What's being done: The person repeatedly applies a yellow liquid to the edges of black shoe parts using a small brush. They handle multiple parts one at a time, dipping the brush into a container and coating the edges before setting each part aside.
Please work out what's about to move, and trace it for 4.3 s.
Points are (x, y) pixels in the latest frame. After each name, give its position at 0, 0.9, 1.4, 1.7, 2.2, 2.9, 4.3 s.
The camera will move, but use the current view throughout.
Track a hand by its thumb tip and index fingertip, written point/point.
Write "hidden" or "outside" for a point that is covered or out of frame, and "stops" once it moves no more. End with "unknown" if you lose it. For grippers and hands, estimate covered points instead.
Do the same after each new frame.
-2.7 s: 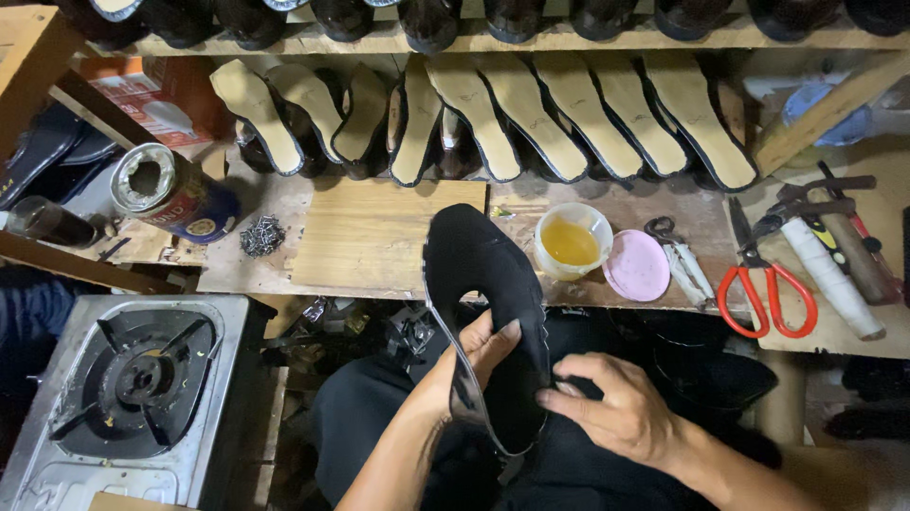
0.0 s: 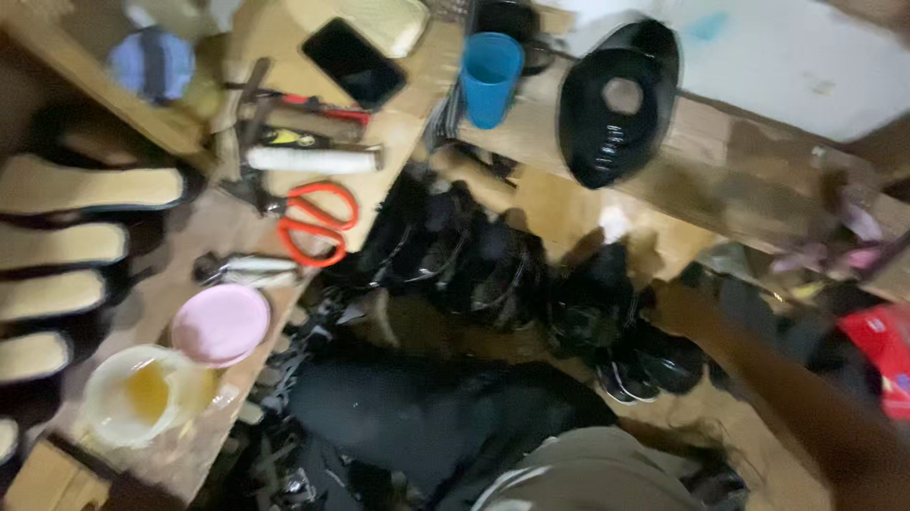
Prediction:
stack of black shoe uppers: (619, 102) (572, 179) outside outside outside outside outside
left hand: (88, 463)/(81, 457) (142, 476)/(183, 485) (299, 486)/(288, 489) outside (162, 493)/outside (220, 481)/(145, 504) (217, 510)/outside
right hand: (617, 308)/(615, 284) (563, 258)/(533, 217) outside outside (157, 383)/(105, 330) (234, 297)/(223, 261) (369, 381)/(348, 364)

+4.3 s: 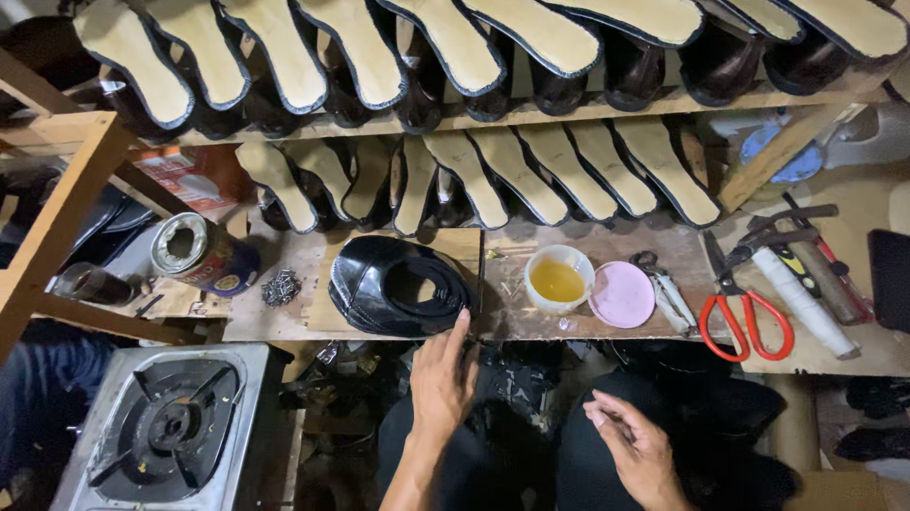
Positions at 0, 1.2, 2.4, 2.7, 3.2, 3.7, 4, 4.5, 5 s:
black leather shoe upper: hidden (457, 454) (516, 434) (508, 440) (517, 448) (518, 430) (489, 436) (490, 438) (503, 428)
left hand: (475, 354)/(464, 310) (444, 420)/(441, 410) (513, 372)/(527, 357) (516, 372)/(526, 359) (516, 370)/(521, 363) (513, 356)/(508, 334) (491, 351)/(492, 348) (490, 355)/(490, 360) (494, 344)/(504, 348)
right hand: (592, 414)/(590, 387) (569, 324)/(573, 297) (573, 391)/(548, 376) (578, 392)/(552, 383) (576, 399)/(551, 395) (547, 405)/(542, 336) (530, 323)/(540, 285) (560, 360)/(550, 350) (562, 415)/(542, 364)

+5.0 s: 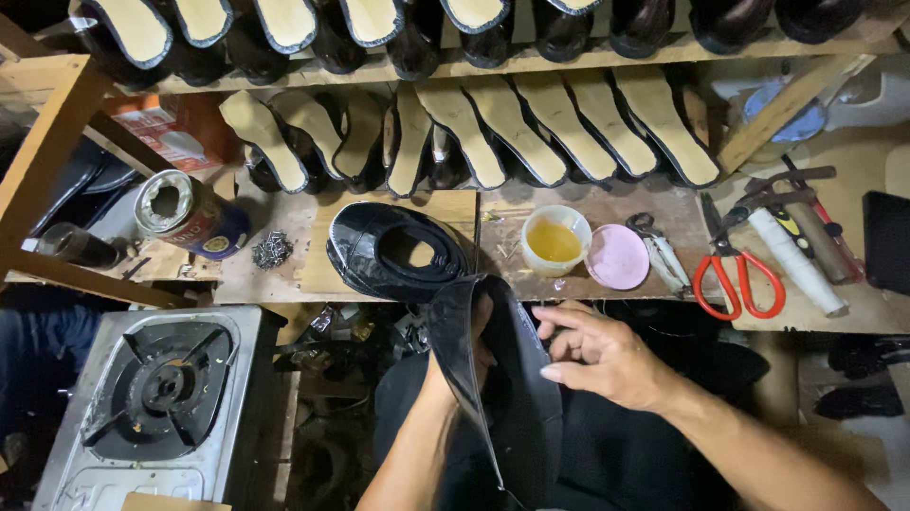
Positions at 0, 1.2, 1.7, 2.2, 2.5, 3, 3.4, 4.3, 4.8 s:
black leather shoe upper: (498, 386) (462, 346) (439, 356) (427, 350) (444, 352) (431, 376) (431, 379) (444, 400) (517, 415)
left hand: (489, 304)/(499, 309) (493, 320)/(509, 316) (491, 356)/(497, 366) (476, 351)/(490, 348) (494, 353)/(510, 353) (483, 326)/(496, 352) (485, 333)/(498, 364) (498, 346)/(502, 357) (525, 379)/(523, 359)
right hand: (556, 372)/(538, 323) (558, 364)/(539, 360) (532, 281)/(537, 246) (566, 339)/(551, 332) (560, 363)/(534, 357) (561, 374)/(540, 365) (562, 379)/(543, 380) (551, 350)/(545, 298) (547, 341)/(553, 284)

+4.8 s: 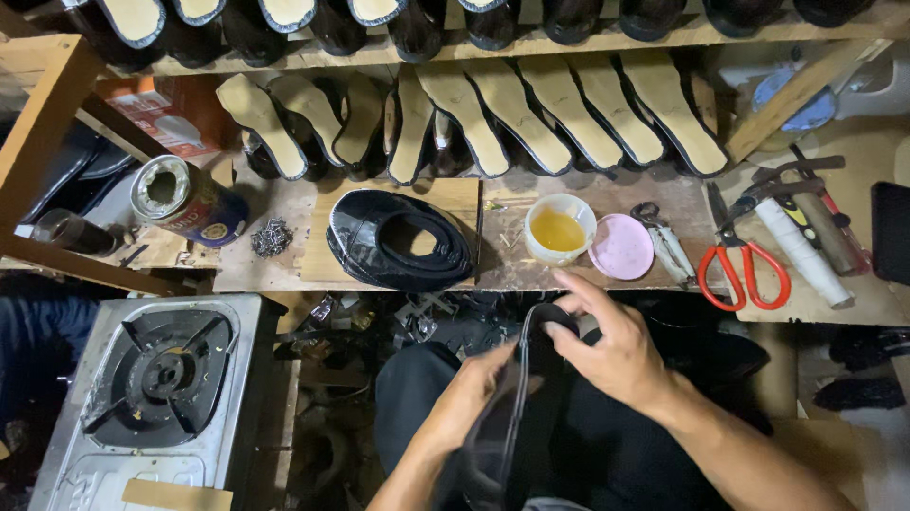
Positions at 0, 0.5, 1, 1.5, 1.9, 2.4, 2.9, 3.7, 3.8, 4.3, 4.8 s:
black leather shoe upper: (519, 405) (484, 391) (490, 381) (487, 359) (511, 353) (491, 322) (506, 342) (531, 361) (551, 387) (686, 418) (738, 374)
left hand: (527, 369)/(525, 349) (511, 369)/(503, 388) (518, 352)/(516, 367) (510, 327)/(522, 332) (527, 345)/(533, 352) (511, 329)/(524, 329) (520, 347)/(533, 339) (559, 369)/(563, 379) (566, 396)/(567, 403) (541, 370)/(547, 360) (467, 284)/(447, 242)
right hand: (549, 332)/(556, 274) (531, 269)/(547, 233) (564, 332)/(539, 310) (564, 364)/(545, 355) (571, 349)/(562, 323) (566, 385)/(548, 376) (575, 378)/(558, 373) (613, 445)/(624, 362) (625, 430)/(640, 361) (718, 442)/(776, 391) (758, 392)/(798, 375)

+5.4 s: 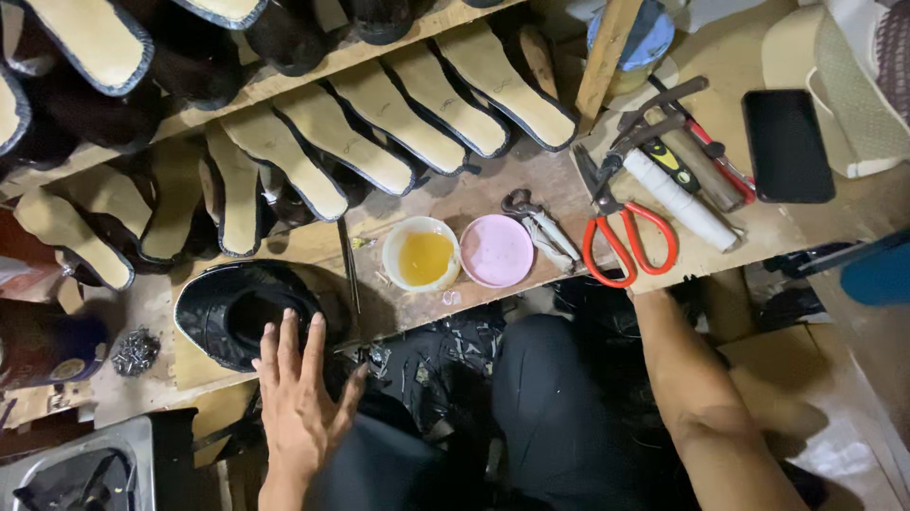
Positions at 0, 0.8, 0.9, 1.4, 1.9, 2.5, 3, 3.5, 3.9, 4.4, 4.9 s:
black leather shoe upper: hidden hidden hidden hidden (253, 317) (236, 391) (386, 451) (430, 366) (459, 409) (451, 424) (440, 411)
left hand: (362, 370)/(315, 315) (366, 372)/(314, 317) (367, 372)/(315, 317) (348, 357)/(320, 316) (318, 357)/(305, 335) (288, 450)/(307, 444) (355, 425)/(349, 412) (433, 349)/(439, 355) (449, 354)/(458, 351) (436, 365)/(435, 340) (425, 335)/(435, 330)
right hand: (604, 213)/(622, 197) (599, 210)/(626, 196) (600, 217)/(629, 203) (602, 323)/(636, 296) (624, 327)/(636, 294) (467, 293)/(465, 263) (435, 293)/(425, 242) (491, 375)/(465, 351) (506, 356)/(463, 351) (496, 369)/(467, 380) (471, 368)/(453, 345)

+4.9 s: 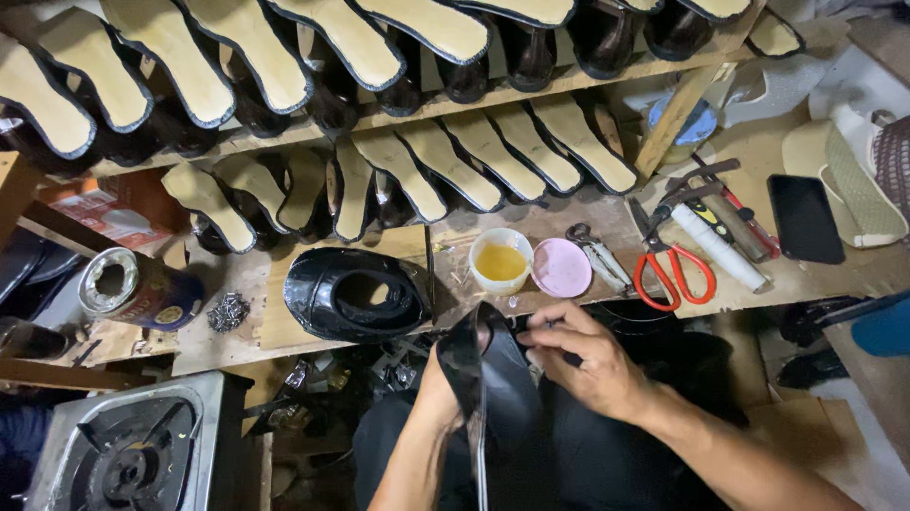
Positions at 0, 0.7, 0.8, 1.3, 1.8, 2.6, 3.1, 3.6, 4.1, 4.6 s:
black leather shoe upper: (491, 405) (492, 417) (493, 419) (483, 413) (450, 420) (471, 391) (444, 376) (422, 362) (408, 407) (404, 410)
left hand: (487, 333)/(494, 332) (489, 348)/(498, 338) (484, 346)/(493, 337) (477, 344)/(485, 339) (445, 355)/(449, 366) (480, 351)/(478, 376) (473, 364)/(494, 366) (456, 332)/(475, 332) (448, 363)/(468, 388) (440, 362)/(464, 370)
right hand: (533, 360)/(523, 334) (543, 362)/(519, 361) (545, 364)/(523, 361) (505, 324)/(496, 291) (493, 297)/(510, 277) (521, 376)/(505, 344) (527, 379)/(508, 375) (538, 401)/(521, 397) (509, 302)/(508, 271) (511, 376)/(484, 355)

